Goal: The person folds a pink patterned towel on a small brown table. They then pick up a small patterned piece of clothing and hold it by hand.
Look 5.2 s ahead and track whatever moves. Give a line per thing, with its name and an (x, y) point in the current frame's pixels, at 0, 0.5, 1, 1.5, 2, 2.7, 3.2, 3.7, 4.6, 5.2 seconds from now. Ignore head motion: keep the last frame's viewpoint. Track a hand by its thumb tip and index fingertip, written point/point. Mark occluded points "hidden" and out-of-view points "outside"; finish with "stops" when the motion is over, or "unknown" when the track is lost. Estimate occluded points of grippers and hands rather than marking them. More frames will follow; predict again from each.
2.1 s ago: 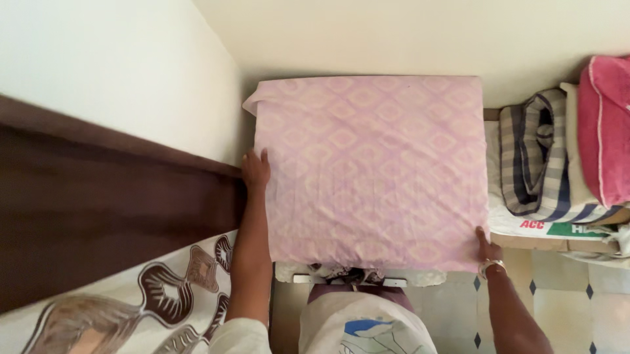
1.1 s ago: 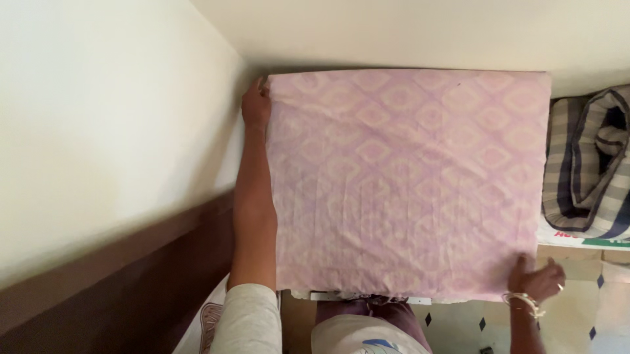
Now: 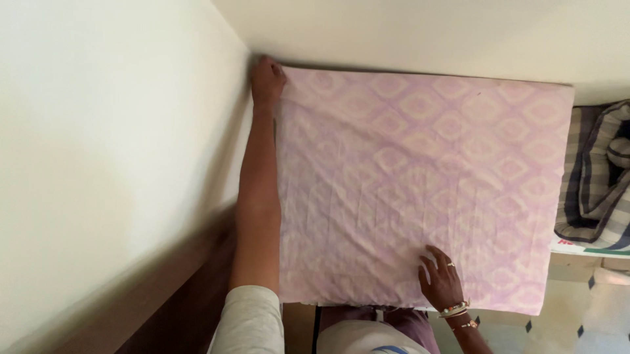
pink patterned towel: (418, 189) (417, 184) (405, 175) (402, 155) (400, 157) (395, 175) (396, 176) (401, 170) stops
left hand: (276, 69)/(277, 69) (274, 57)/(273, 56) (269, 139)/(251, 132) (238, 222)/(248, 233) (228, 234)/(231, 231) (220, 277)/(219, 272) (215, 271)/(209, 270) (220, 268)/(216, 270) (305, 225)/(278, 207) (255, 203)/(247, 203)
right hand: (421, 268)/(422, 256) (421, 271)/(423, 260) (476, 276)/(497, 265) (530, 285)/(514, 277) (527, 286)/(526, 282) (527, 305)/(530, 303) (519, 312)/(522, 311) (525, 315)/(522, 312) (520, 292)/(505, 293) (532, 290)/(530, 291)

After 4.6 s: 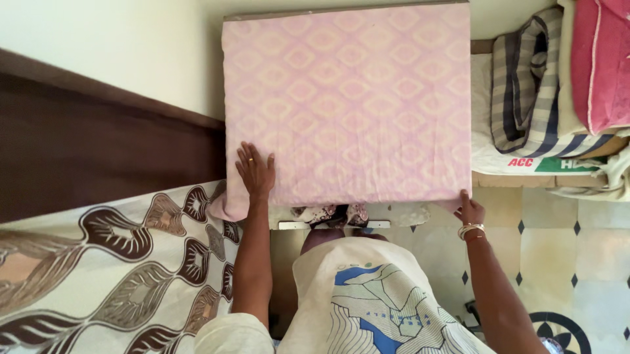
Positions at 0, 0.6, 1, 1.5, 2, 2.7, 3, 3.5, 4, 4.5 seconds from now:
pink patterned towel: (346, 108) (346, 109) (342, 111) (344, 112) (343, 116) (343, 118) (344, 115) (335, 120) (336, 115) (331, 122)
left hand: (272, 156)/(249, 143) (231, 147)/(226, 151) (223, 133)/(223, 134) (280, 155)/(248, 155) (294, 163)/(259, 158) (283, 191)/(266, 208) (351, 193)/(318, 197) (348, 190)/(315, 203) (297, 170)/(275, 190) (284, 154)/(273, 157)
right hand: (462, 183)/(457, 195) (470, 178)/(473, 183) (469, 189)/(473, 196) (452, 173)/(468, 172) (455, 185)/(458, 187) (469, 185)/(473, 186) (440, 195)/(440, 198) (390, 197)/(389, 197) (406, 122)/(423, 110) (435, 136)/(437, 138)

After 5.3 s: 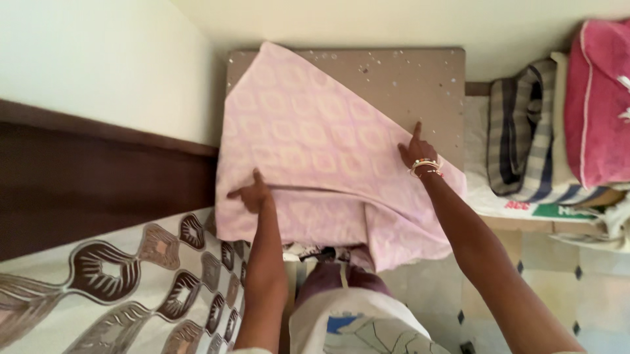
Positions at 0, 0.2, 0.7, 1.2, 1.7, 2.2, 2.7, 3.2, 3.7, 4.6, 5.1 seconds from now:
pink patterned towel: (320, 165) (317, 163) (329, 158) (375, 142) (372, 148) (370, 147) (354, 154) (358, 151) (351, 155) (343, 164) (343, 155)
left hand: (258, 169)/(225, 196) (241, 172)/(216, 194) (234, 132)/(220, 131) (294, 123)/(270, 117) (302, 165)/(291, 161) (306, 182)/(292, 176) (285, 152)/(249, 143) (355, 222)/(350, 217) (399, 253)/(387, 226) (347, 206)/(347, 198) (380, 216)/(367, 200)
right hand: (399, 146)/(422, 121) (389, 128)/(407, 105) (407, 133)/(416, 134) (452, 125)/(473, 114) (386, 172)/(401, 167) (355, 196)/(363, 200) (323, 203)/(314, 181) (420, 186)/(432, 183) (388, 206)/(396, 197) (378, 192)/(376, 188) (382, 189)/(384, 165)

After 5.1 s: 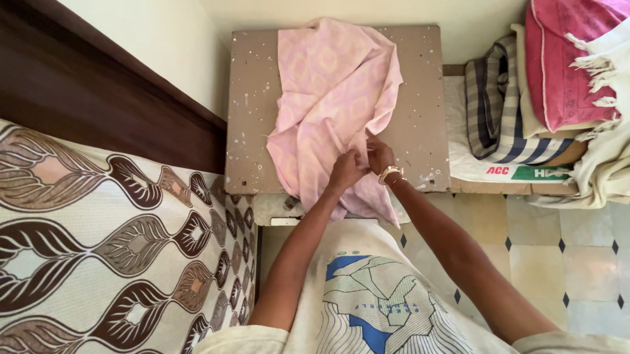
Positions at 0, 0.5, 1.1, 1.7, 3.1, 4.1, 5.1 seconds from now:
pink patterned towel: (335, 118) (335, 122) (325, 123) (319, 123) (402, 92) (385, 48) (353, 103)
left hand: (370, 169)/(358, 157) (369, 160)/(356, 156) (335, 158)/(340, 148) (371, 183)/(381, 186) (250, 36)/(230, 12) (156, 17)/outside (219, 65)/(218, 70)
right hand: (371, 149)/(371, 126) (369, 159)/(361, 152) (355, 163)/(351, 150) (363, 170)/(360, 161) (628, 59)/(616, 55) (552, 89)/(552, 88) (510, 52)/(509, 55)

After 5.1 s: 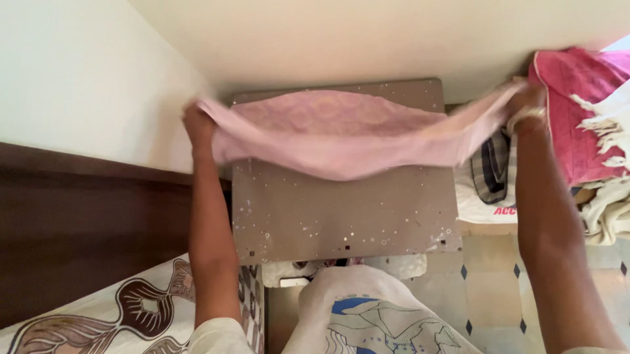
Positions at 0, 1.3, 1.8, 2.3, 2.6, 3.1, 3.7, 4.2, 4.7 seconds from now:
pink patterned towel: (349, 136) (361, 115) (346, 142) (361, 155) (359, 163) (350, 167) (351, 169) (341, 168) (340, 167)
left hand: (208, 103)/(207, 106) (180, 144)/(169, 133) (196, 181)/(199, 172) (200, 200)/(192, 195) (205, 224)/(204, 217) (213, 261)/(209, 254) (224, 273)/(214, 268) (231, 255)/(217, 257) (244, 235)/(225, 237)
right hand: (507, 81)/(506, 83) (542, 129)/(543, 117) (537, 173)/(532, 163) (542, 198)/(550, 192) (533, 211)/(538, 202) (522, 217)/(549, 215) (522, 230)/(540, 228) (472, 205)/(486, 200) (432, 216)/(457, 201)

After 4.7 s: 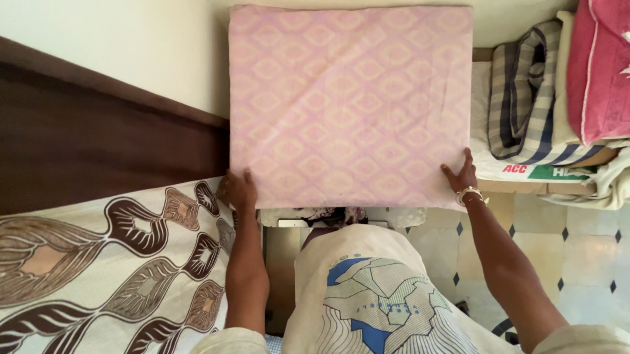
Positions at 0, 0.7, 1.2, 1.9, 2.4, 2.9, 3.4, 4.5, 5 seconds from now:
pink patterned towel: (350, 106) (348, 104) (352, 108) (349, 113) (350, 119) stops
small floral patterned clothing: (333, 216) (333, 216) (333, 216) (333, 216) (333, 216) (348, 221) (364, 235) (400, 267) (455, 263)
left hand: (246, 169)/(227, 171) (231, 171)/(230, 176) (224, 175)/(222, 183) (223, 198)/(241, 198) (320, 211)/(306, 198) (321, 218)/(322, 208) (354, 225)/(358, 215) (361, 230)/(356, 221) (401, 215)/(402, 206)
right hand: (440, 165)/(469, 152) (458, 159)/(465, 174) (461, 168)/(476, 182) (455, 178)/(472, 179) (422, 207)/(433, 207) (365, 225)/(371, 212) (367, 214)/(365, 208) (408, 264)/(405, 248) (458, 270)/(454, 263)

